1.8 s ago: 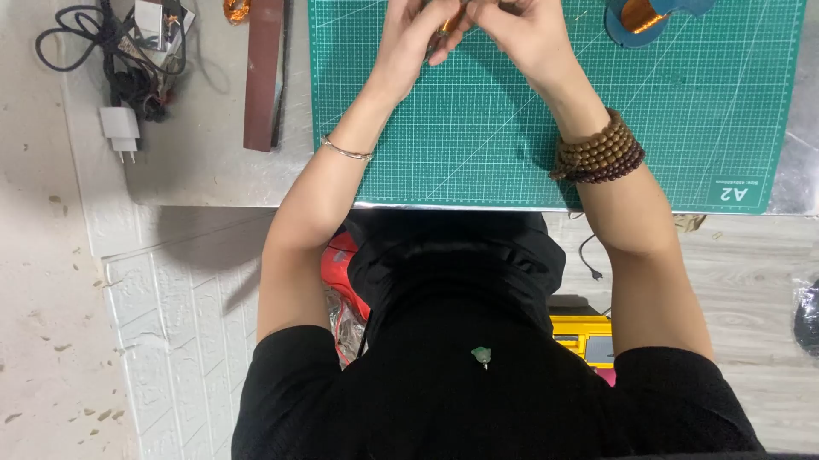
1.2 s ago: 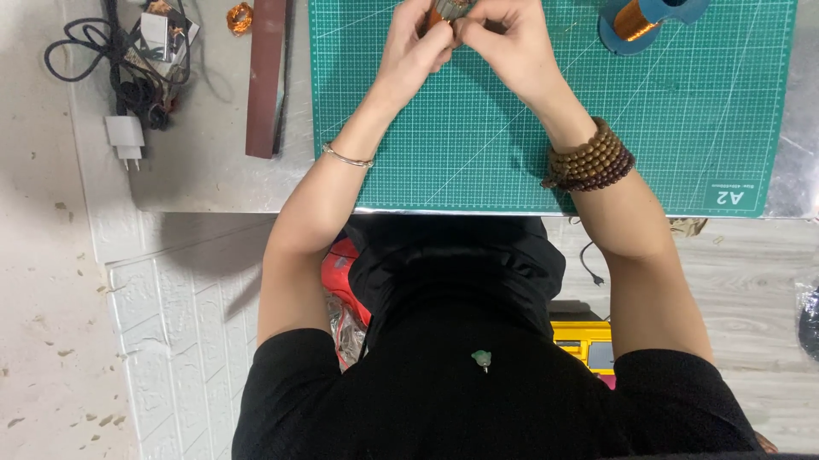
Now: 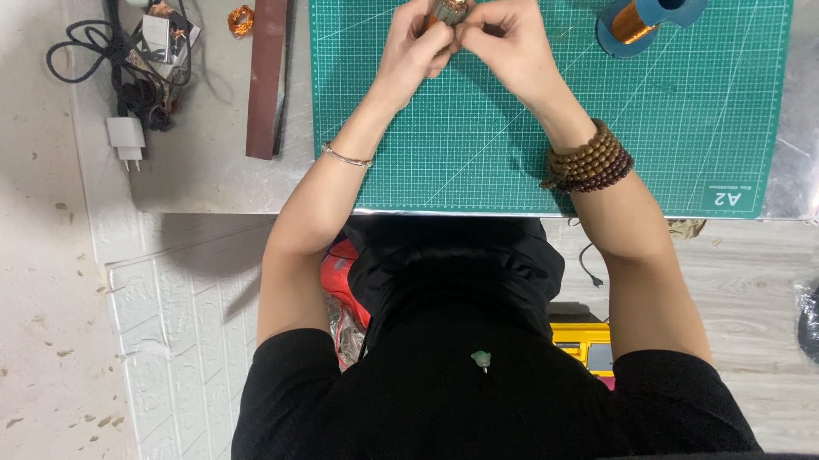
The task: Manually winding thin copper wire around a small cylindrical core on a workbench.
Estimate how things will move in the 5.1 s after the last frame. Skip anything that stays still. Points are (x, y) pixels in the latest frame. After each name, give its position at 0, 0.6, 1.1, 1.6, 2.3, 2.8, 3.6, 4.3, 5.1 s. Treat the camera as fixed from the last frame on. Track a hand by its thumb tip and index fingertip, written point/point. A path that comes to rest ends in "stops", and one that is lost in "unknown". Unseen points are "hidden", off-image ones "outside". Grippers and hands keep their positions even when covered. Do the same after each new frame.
left hand: (451, 31)/(452, 40) (456, 2)/(461, 13) (463, 8)/(469, 22) (461, 6)/(472, 13) (449, 10)/(459, 33) (450, 20)/(447, 36) (455, 5)/(463, 27) (455, 6)/(467, 18) (461, 6)/outside
right hand: (456, 30)/(457, 51) (460, 15)/(459, 39) (458, 17)/(459, 49) (462, 21)/(461, 51) (465, 23)/(466, 45) (461, 30)/(458, 49) (467, 25)/(471, 48) (472, 17)/(475, 39) (465, 25)/(463, 50)

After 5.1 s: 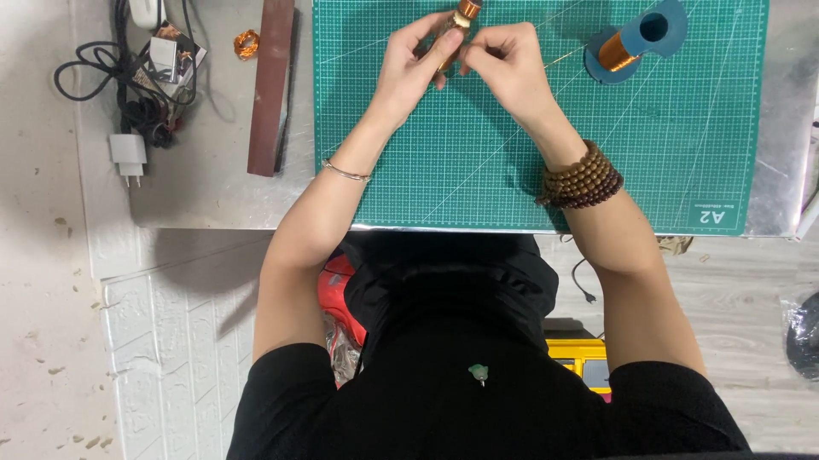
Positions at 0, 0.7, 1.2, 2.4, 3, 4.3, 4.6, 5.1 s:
left hand: (459, 36)/(470, 15) (447, 28)/(456, 56) (448, 50)/(471, 31) (460, 50)/(470, 35) (459, 45)/(465, 16) (457, 37)/(463, 13) (456, 38)/(463, 20) (441, 37)/(464, 14)

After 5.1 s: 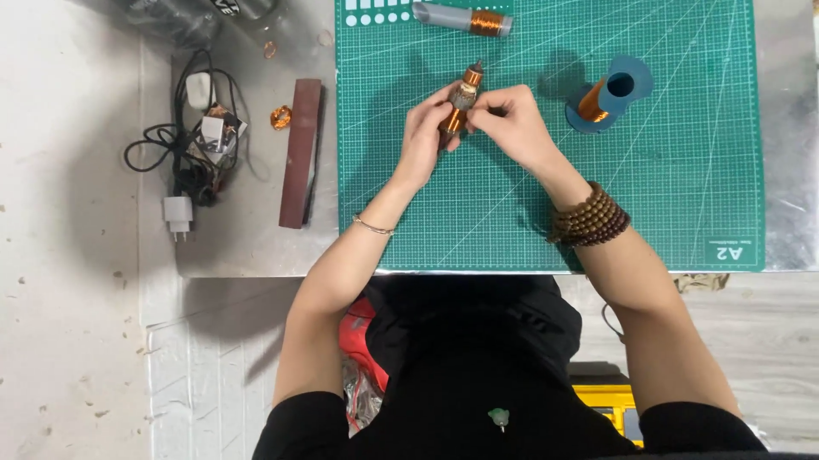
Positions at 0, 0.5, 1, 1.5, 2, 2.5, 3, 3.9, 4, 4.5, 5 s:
left hand: (449, 102)/(469, 82) (454, 112)/(469, 86) (463, 121)/(475, 88) (466, 111)/(477, 94) (469, 106)/(475, 99) (466, 103)/(476, 90) (460, 101)/(475, 97) (456, 116)/(474, 92) (456, 117)/(472, 90) (463, 120)/(475, 92) (463, 109)/(474, 89)

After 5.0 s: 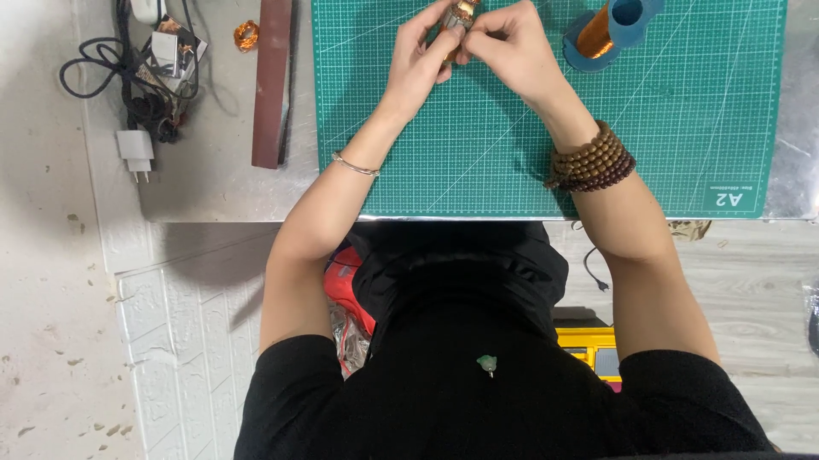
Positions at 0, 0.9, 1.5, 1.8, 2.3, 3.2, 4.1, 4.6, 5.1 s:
left hand: (460, 27)/(473, 1) (449, 13)/outside (467, 25)/outside (467, 24)/outside (460, 19)/outside (455, 25)/outside (455, 42)/(475, 12) (464, 23)/(476, 7) (461, 18)/outside

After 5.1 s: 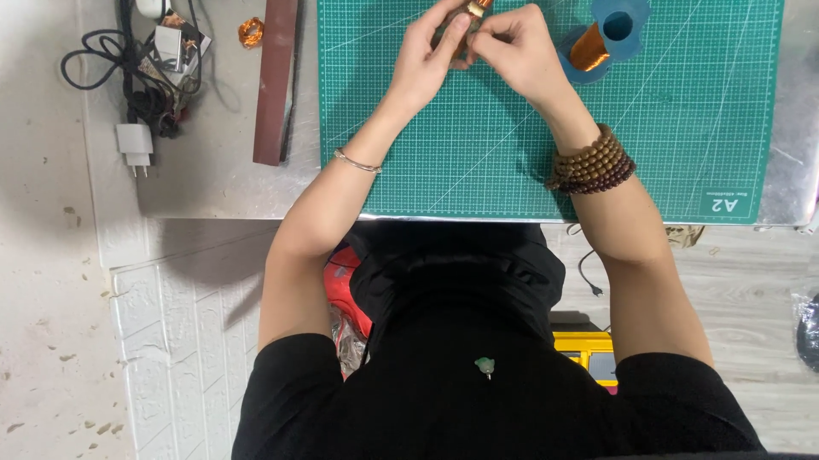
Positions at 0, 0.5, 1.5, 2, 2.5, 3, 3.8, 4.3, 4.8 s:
left hand: (468, 20)/outside (474, 20)/(478, 5) (465, 14)/(477, 15) (465, 13)/(473, 26) (462, 11)/(471, 29) (463, 13)/(475, 27) (461, 11)/(478, 20) (455, 32)/(481, 5) (456, 32)/(480, 8)
right hand: (470, 38)/(469, 66) (469, 40)/(466, 64) (471, 39)/(481, 69) (470, 37)/(486, 68) (467, 37)/(482, 70) (468, 39)/(486, 70) (471, 42)/(485, 71) (471, 44)/(472, 70) (469, 48)/(467, 71)

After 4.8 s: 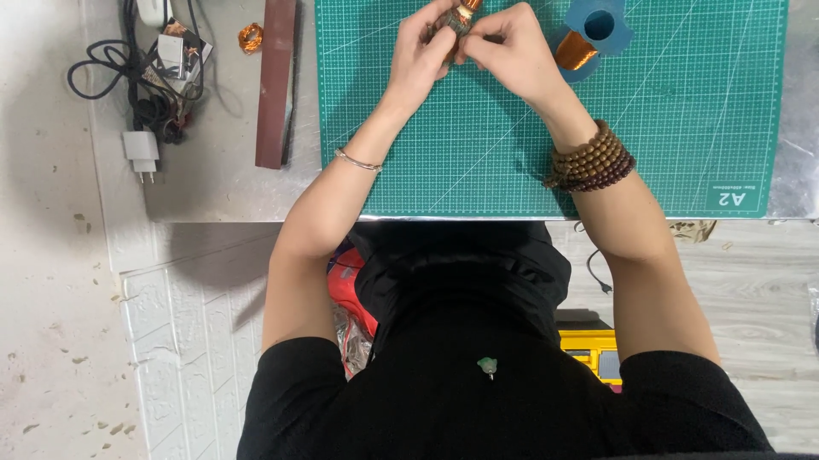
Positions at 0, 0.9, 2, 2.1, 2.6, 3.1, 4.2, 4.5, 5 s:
left hand: (453, 30)/(475, 6) (461, 27)/(474, 1) (451, 15)/(463, 34) (453, 16)/(461, 36) (457, 30)/(468, 33) (452, 31)/(464, 31) (452, 29)/(471, 21) (451, 32)/outside (451, 31)/outside
right hand: (466, 46)/(465, 69) (466, 41)/(462, 64) (471, 42)/(470, 60) (470, 41)/(471, 61) (466, 40)/(480, 69) (466, 38)/(471, 67) (467, 41)/(483, 70) (465, 39)/(465, 66) (465, 43)/(467, 71)

